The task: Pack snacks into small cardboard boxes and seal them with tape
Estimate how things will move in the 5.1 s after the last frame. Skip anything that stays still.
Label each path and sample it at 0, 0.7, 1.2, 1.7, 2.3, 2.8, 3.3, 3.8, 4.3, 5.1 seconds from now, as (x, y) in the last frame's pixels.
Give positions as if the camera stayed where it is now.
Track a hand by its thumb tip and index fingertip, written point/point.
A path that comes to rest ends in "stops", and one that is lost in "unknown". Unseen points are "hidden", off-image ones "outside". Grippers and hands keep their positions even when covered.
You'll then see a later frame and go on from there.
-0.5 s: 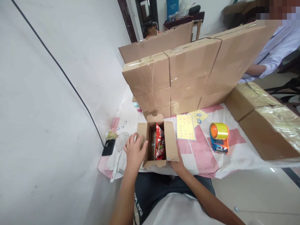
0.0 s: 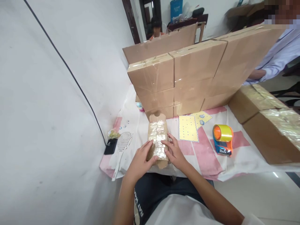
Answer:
small cardboard box: (158, 141) (159, 143) (165, 146) (163, 144) (163, 143) (163, 144) (165, 142) (159, 143) (156, 147) (155, 142)
left hand: (157, 155)/(154, 141) (162, 174)/(164, 155) (164, 172)/(166, 158) (160, 165)/(163, 145) (163, 160)/(158, 152) (155, 155)/(149, 145) (167, 161)/(162, 146) (160, 160)/(164, 150) (158, 161)/(158, 150) (152, 153)/(156, 145)
right hand: (165, 149)/(161, 142) (159, 138)/(156, 133) (163, 142)/(164, 140) (172, 134)/(173, 134) (165, 127)/(161, 117) (166, 128)/(162, 130) (180, 129)/(175, 122) (172, 135)/(173, 123) (175, 150)/(176, 138) (213, 134)/(217, 134)

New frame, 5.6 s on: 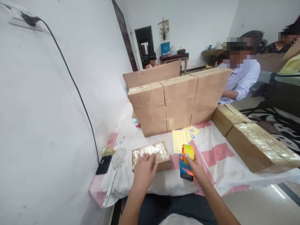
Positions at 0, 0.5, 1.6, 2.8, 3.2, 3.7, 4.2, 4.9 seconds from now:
orange and blue tape dispenser with yellow roll: (187, 162) (180, 164) (184, 165) hidden (186, 162) (187, 162) (185, 159) (194, 158)
strip of clear tape: hidden hidden hidden hidden hidden hidden (187, 177) (192, 183)
left hand: (155, 163)/(157, 155) (182, 174)/(183, 179) (191, 177)/(189, 182) (190, 176)/(188, 180) (192, 178)/(188, 181) (190, 178)/(188, 182) (191, 175)/(189, 179) (194, 184)/(191, 188)
right hand: (185, 152)/(185, 151) (177, 160)/(178, 159) (177, 159)/(181, 161) unknown

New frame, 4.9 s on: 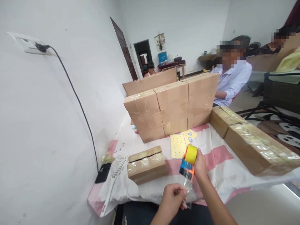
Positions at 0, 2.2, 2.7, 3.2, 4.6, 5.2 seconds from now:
orange and blue tape dispenser with yellow roll: (188, 162) (198, 173) (205, 160) (195, 153) stops
strip of clear tape: (187, 189) (191, 198) hidden hidden (149, 160) (133, 163)
left hand: (189, 189)/(188, 194) (195, 187)/(192, 198) (178, 179)/(177, 188) (153, 181)/(157, 179) (140, 190)/(141, 195) (132, 176)/(133, 169)
right hand: (196, 147)/(189, 153) (201, 157)/(201, 163) (215, 146)/(210, 153) unknown

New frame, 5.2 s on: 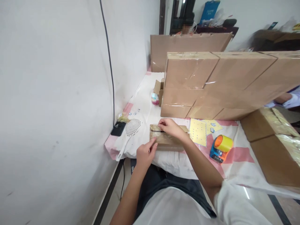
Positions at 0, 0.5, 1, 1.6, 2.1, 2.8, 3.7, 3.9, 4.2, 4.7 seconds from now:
small blue and white sticker: (212, 130) (212, 130) (212, 130) (212, 130) (212, 130) (217, 132) (214, 134) (212, 131) (220, 125) (218, 124)
small clear sticker film: hidden hidden hidden hidden hidden hidden (226, 133) (238, 129) (252, 136) (275, 144)
left hand: (155, 144)/(155, 138) (155, 147)/(156, 141) (155, 148)/(155, 142) (156, 151)/(153, 143) (157, 149)/(153, 141) (221, 138)/(217, 134) (218, 133)/(217, 136) (217, 129)/(215, 134) (224, 124)/(222, 128) (222, 124)/(220, 127)
right hand: (160, 125)/(160, 128) (158, 127)/(159, 129) (155, 127)/(161, 122) (202, 124)/(201, 125) (215, 131)/(213, 128) (227, 131)/(226, 127) (230, 132)/(227, 134) (240, 131)/(238, 134) (254, 136)/(249, 137) (281, 148)/(270, 149)

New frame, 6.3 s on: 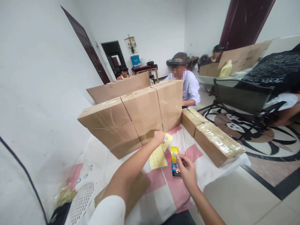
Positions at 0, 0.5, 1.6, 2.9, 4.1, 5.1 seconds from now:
small cardboard box: (126, 191) (126, 191) (122, 194) (128, 190) (125, 193) (118, 202)
small clear sticker film: (175, 155) (153, 162) (143, 175) (147, 182) (144, 185) hidden
right hand: (177, 157)/(175, 157) (156, 167)/(151, 166) (146, 177)/(145, 178) (150, 186)/(147, 185) (145, 188)/(143, 188) (145, 195)/(141, 184)

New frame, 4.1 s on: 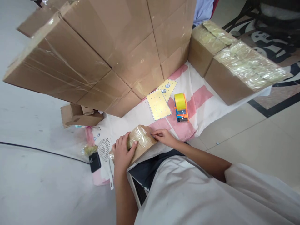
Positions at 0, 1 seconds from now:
small cardboard box: (135, 144) (131, 150)
right hand: (152, 136)/(150, 136) (154, 142)/(148, 134)

